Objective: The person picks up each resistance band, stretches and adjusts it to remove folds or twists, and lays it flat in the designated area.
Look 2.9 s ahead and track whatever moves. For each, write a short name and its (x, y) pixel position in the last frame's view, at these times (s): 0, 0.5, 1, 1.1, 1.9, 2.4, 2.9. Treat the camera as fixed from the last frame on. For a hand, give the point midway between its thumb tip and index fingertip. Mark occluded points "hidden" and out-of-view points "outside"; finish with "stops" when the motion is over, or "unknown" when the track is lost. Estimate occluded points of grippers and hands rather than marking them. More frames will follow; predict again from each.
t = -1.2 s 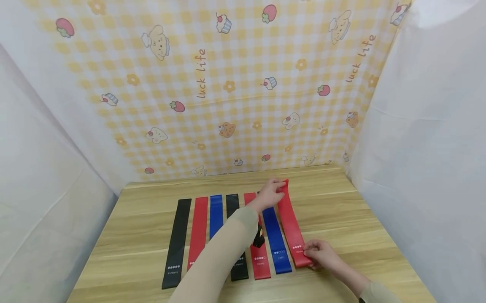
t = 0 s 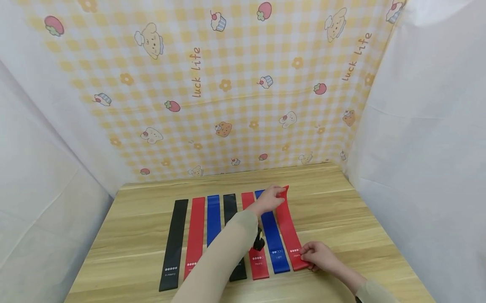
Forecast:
left hand: (284, 195) (284, 195) (286, 196) (286, 197) (281, 204) (283, 202) (279, 210)

